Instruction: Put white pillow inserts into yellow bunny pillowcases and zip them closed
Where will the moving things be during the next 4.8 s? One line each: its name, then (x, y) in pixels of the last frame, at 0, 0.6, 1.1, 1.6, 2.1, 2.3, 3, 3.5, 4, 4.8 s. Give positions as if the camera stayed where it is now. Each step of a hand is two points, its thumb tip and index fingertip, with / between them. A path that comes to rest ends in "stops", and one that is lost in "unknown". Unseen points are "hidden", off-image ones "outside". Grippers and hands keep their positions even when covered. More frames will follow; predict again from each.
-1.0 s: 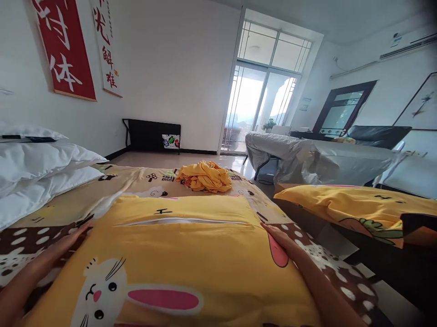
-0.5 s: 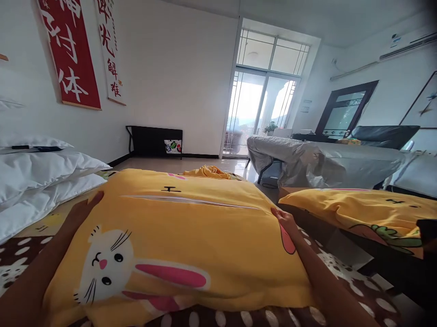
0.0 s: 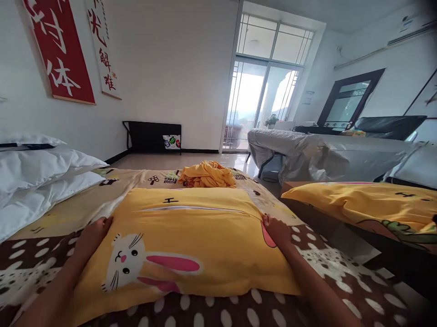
pillow in yellow bunny pillowcase: (188, 238) (187, 236) (187, 240) (187, 238) (186, 230) (181, 227) (183, 226) (184, 227) (185, 228) (194, 224)
left hand: (113, 221)/(110, 225) (157, 243)/(162, 221) unknown
right hand: (265, 217)/(266, 220) (224, 237)/(221, 217) (280, 257)/(274, 246) (261, 220)/(259, 214) (177, 217)/(174, 206) (178, 217)/(175, 207) (174, 223)/(165, 215) (175, 224)/(165, 216) (229, 212)/(221, 205) (250, 213)/(247, 214)

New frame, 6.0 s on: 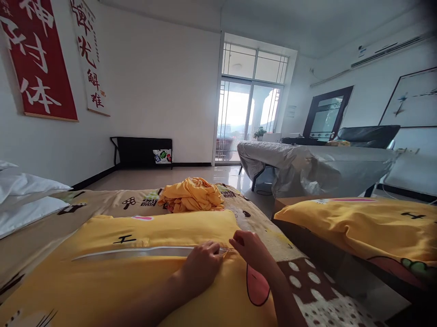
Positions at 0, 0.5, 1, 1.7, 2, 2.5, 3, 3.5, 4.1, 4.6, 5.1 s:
left hand: (219, 260)/(218, 266) (223, 266)/(223, 269) (218, 254)/(221, 259) (227, 251)/(229, 255) (222, 253)/(226, 253) (220, 253)/(225, 253) (212, 247)/(211, 250) (207, 248)/(208, 248) (194, 245)/(195, 250) (183, 247)/(186, 249) (172, 245)/(174, 250)
right hand: (231, 241)/(233, 250) (230, 257)/(230, 259) (230, 256)/(234, 260) (231, 252)/(235, 259) (230, 253)/(235, 260) (235, 252)/(228, 255) (235, 251)/(229, 254) (224, 251)/(218, 254) (220, 251)/(215, 254) (203, 252)/(197, 255) (190, 261)/(185, 261)

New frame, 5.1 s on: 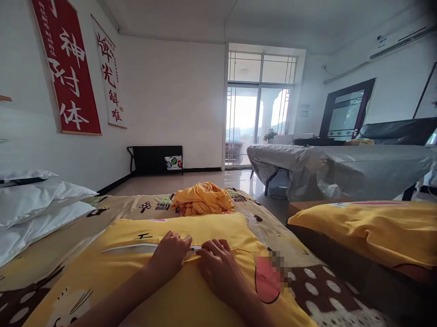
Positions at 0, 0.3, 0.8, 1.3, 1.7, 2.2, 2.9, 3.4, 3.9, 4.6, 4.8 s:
pillow in yellow bunny pillowcase: (171, 276) (170, 277) (169, 277) (169, 279) (169, 281) (159, 275) (148, 274) stops
left hand: (185, 244)/(187, 249) (179, 245)/(181, 250) (166, 243)/(167, 252) (149, 245)/(150, 254) (140, 247)/(142, 255) (141, 254)/(140, 259) (127, 248)/(129, 256) (120, 248)/(119, 257) (120, 248)/(121, 258) (112, 254)/(121, 260) (108, 252)/(116, 259)
right hand: (202, 259)/(197, 259) (198, 260)/(195, 262) (197, 259)/(191, 261) (198, 260)/(192, 262) (197, 260)/(191, 261) (184, 261)/(181, 262) (147, 251)/(141, 260) (131, 258)/(124, 261) (126, 257)/(120, 267) (125, 261)/(117, 271) (125, 261)/(118, 270)

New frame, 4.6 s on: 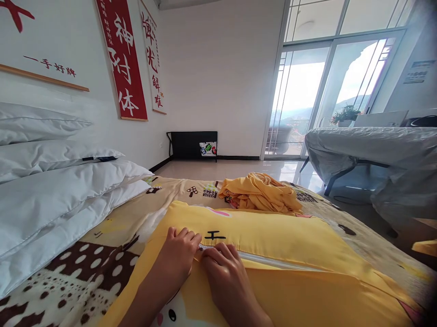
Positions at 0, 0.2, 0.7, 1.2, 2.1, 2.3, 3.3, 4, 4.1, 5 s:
pillow in yellow bunny pillowcase: (238, 285) (237, 285) (236, 284) (236, 283) (234, 284) (232, 282) (227, 282) stops
left hand: (190, 246)/(197, 253) (186, 243)/(193, 251) (178, 238)/(181, 248) (168, 235)/(168, 244) (169, 238)/(168, 246) (167, 234)/(168, 241) (162, 239)/(162, 248) (163, 243)/(154, 252) (165, 243)/(157, 253) (164, 244)/(158, 249)
right hand: (207, 259)/(201, 269) (206, 258)/(202, 268) (207, 259)/(201, 269) (208, 258)/(200, 268) (198, 261)/(188, 251) (187, 244)/(180, 249) (173, 255)/(169, 267) stops

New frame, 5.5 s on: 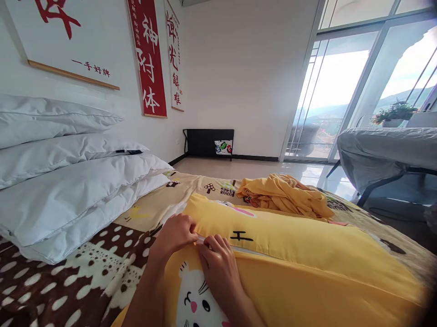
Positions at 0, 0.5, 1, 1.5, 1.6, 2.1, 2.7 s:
left hand: (192, 235)/(187, 236) (192, 223)/(189, 229) (204, 238)/(206, 237) (199, 230)/(196, 232) (199, 230)/(196, 232) (200, 231)/(196, 234) (208, 229)/(199, 234)
right hand: (203, 246)/(197, 253) (219, 238)/(213, 245) (224, 236)/(221, 243) (236, 236)/(234, 230) (240, 236)/(242, 225) (294, 242)/(296, 231) (364, 256)/(357, 249)

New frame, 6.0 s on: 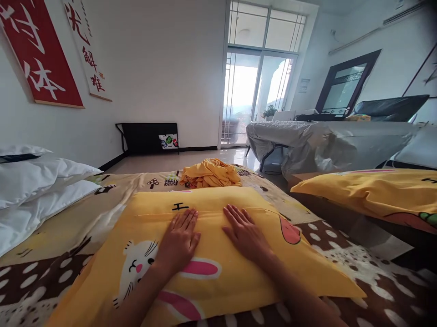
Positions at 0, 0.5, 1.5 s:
left hand: (198, 234)/(198, 214) (199, 235)/(200, 215) (143, 310)/(152, 260)
right hand: (225, 227)/(224, 209) (268, 226)/(265, 212) (244, 279)/(238, 227)

